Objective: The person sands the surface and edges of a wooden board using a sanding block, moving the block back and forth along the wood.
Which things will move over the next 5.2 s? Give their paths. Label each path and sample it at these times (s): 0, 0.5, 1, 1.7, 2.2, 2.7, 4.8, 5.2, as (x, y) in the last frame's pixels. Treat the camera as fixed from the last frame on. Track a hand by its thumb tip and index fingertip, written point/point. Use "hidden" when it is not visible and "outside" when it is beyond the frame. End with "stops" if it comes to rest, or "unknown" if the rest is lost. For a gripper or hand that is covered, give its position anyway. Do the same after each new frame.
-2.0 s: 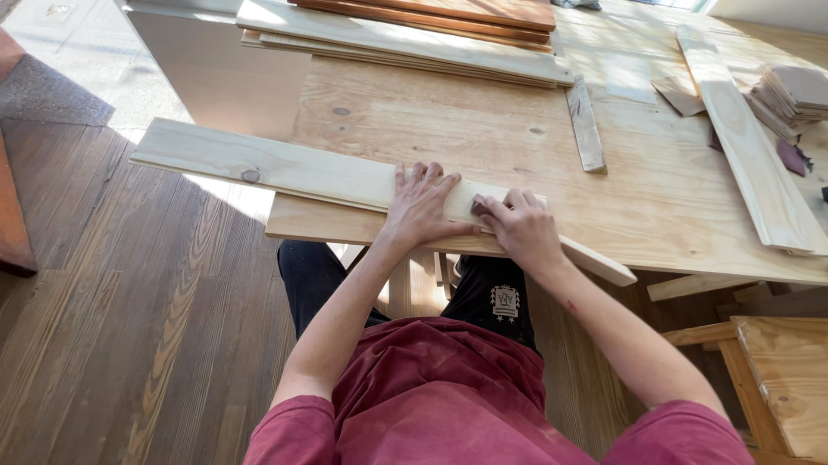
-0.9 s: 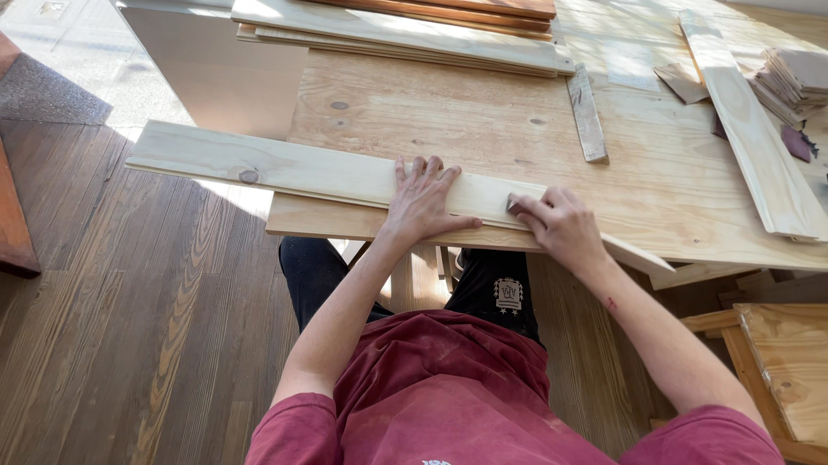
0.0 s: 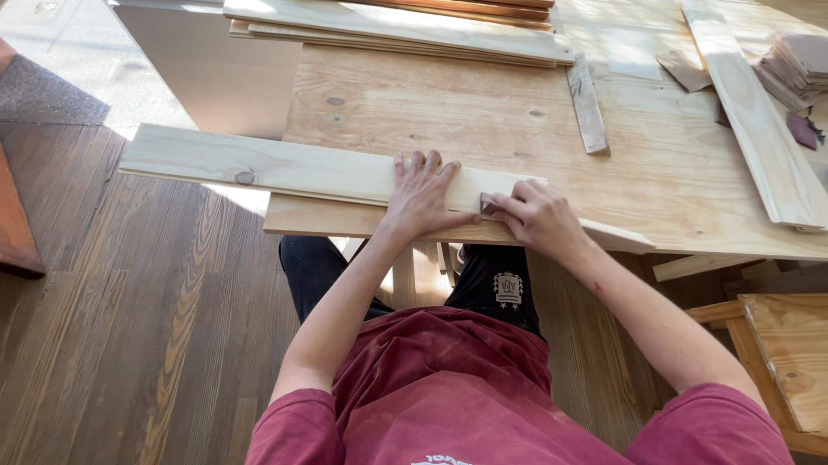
pale wooden board with dark knot: (334, 176) (343, 174) (354, 176) (351, 160) (379, 74) (393, 34) (391, 19) (391, 19)
wooden sanding stick wrapped in sandpaper: (567, 225) (565, 198) (537, 187) (613, 196) (610, 197) stops
pale wooden board with oval grain: (750, 114) (750, 114) (750, 114) (750, 114) (750, 114) (750, 114) (780, 100) (667, 92)
left hand: (483, 221)/(457, 168) (422, 209)/(393, 152) (424, 209)/(398, 154) (403, 192)/(379, 137) (375, 85)/(393, 70) (437, 44)/(446, 26) (417, 203)/(428, 185) (439, 200)/(447, 180)
right hand: (493, 213)/(492, 200) (493, 170)/(496, 157) (467, 159)/(468, 144) (549, 210)/(554, 189) (543, 212)/(563, 185) (545, 208)/(562, 190) (761, 181)/outside (681, 223)/(754, 186)

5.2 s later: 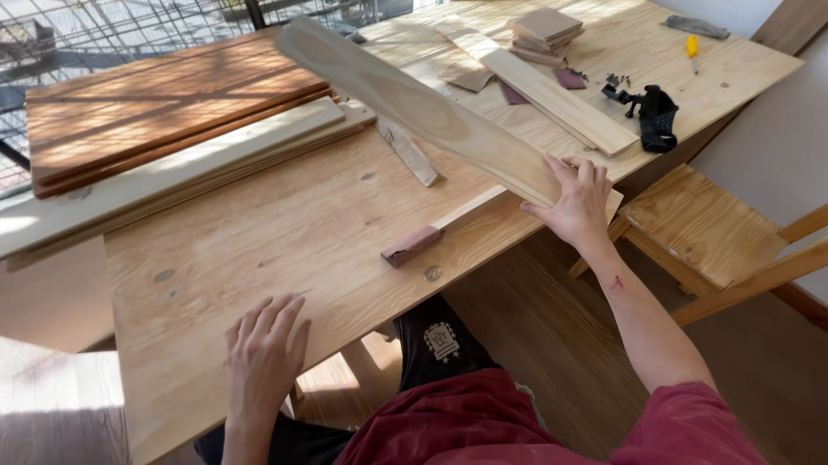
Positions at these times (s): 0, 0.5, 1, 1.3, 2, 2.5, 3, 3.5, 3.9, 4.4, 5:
wooden sanding stick wrapped in sandpaper: (450, 220) (450, 220) (472, 205) (463, 242) (448, 259) (437, 263) (426, 269) stops
pale wooden board with oval grain: (440, 123) (292, 365) (291, 366) (301, 339) stops
left hand: (306, 323)/(302, 301) (328, 392)/(321, 323) (331, 390)/(318, 329) (356, 360)/(335, 305) (371, 315)/(365, 292) (363, 309)/(359, 294) (360, 308)/(354, 298) (358, 309)/(354, 301) (357, 309)/(355, 304) (351, 310)/(351, 307) (349, 309)/(350, 305)
right hand: (519, 210)/(545, 156) (433, 357)/(401, 288) (420, 241)/(406, 228) (403, 276)/(396, 268) (425, 283)/(410, 274) (430, 281)/(415, 272) (422, 285)/(404, 272) (414, 294)/(398, 277) (401, 297)/(391, 280) (415, 286)/(406, 278) (414, 277)/(393, 278)

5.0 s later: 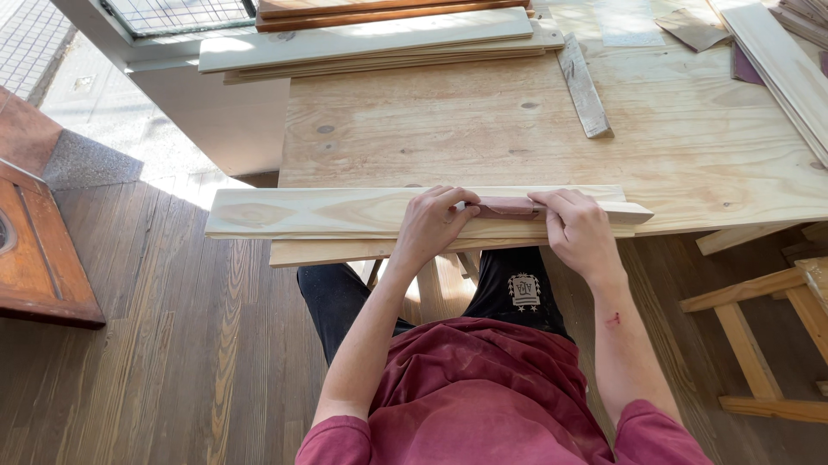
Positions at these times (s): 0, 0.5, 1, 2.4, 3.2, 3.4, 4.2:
wooden sanding stick wrapped in sandpaper: (559, 209) (558, 210) (561, 210) (559, 208) (559, 210) (578, 197) (537, 212)
left hand: (475, 210)/(478, 206) (475, 210)/(476, 206) (478, 210)/(479, 205) (482, 207)/(490, 211) (454, 245)/(438, 190) stops
right hand: (549, 208)/(528, 201) (531, 218)/(529, 204) (486, 211)/(491, 207) (503, 203)/(492, 199) (487, 215)/(489, 200) (498, 189)/(505, 183) (464, 211)/(466, 203)

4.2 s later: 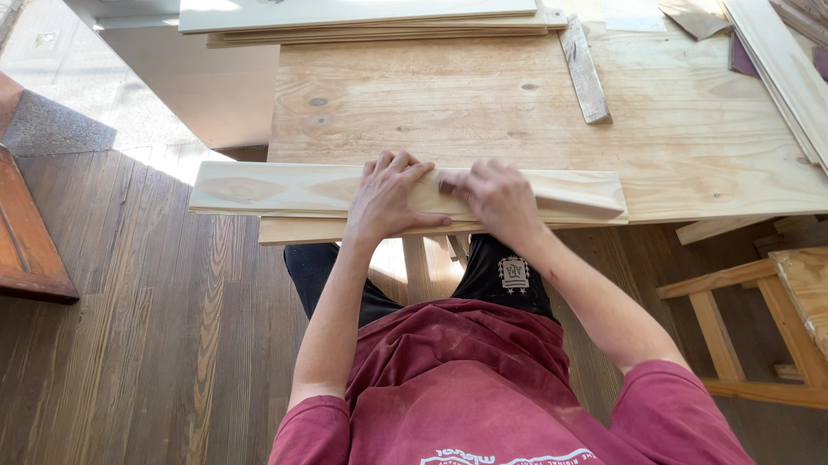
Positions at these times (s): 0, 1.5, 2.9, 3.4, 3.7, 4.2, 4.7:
wooden sanding stick wrapped in sandpaper: (530, 195) (574, 215) (577, 224) (561, 226) (564, 219) (564, 235) (575, 219)
pale wooden board with oval grain: (408, 194) (350, 193) (333, 196) (325, 198) stops
left hand: (447, 226)/(433, 168) (463, 220)/(448, 169) (451, 222)/(437, 174) stops
right hand: (457, 192)/(460, 184) (502, 209)/(505, 196) (506, 185)/(521, 179) (488, 191)/(503, 184) (486, 187)/(493, 176) (494, 196)/(498, 185) (501, 186)/(516, 182)

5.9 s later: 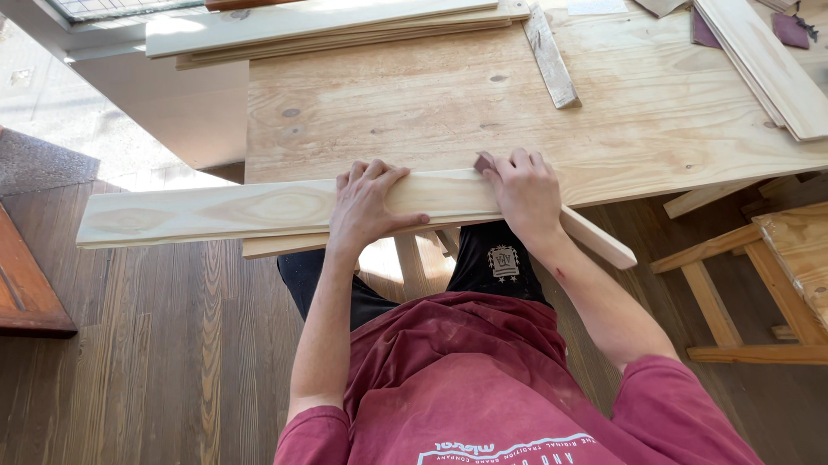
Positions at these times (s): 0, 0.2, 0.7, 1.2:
wooden sanding stick wrapped in sandpaper: (554, 211) (554, 242) (574, 198) (569, 184)
pale wooden board with oval grain: (313, 205) (302, 208) (344, 192) (349, 194)
left hand: (430, 221)/(408, 173) (430, 221)/(409, 175) (469, 210)/(446, 159) (430, 217)/(405, 164)
right hand: (487, 178)/(500, 172) (481, 205)/(495, 198) (500, 177)/(506, 169) (488, 173)/(495, 163)

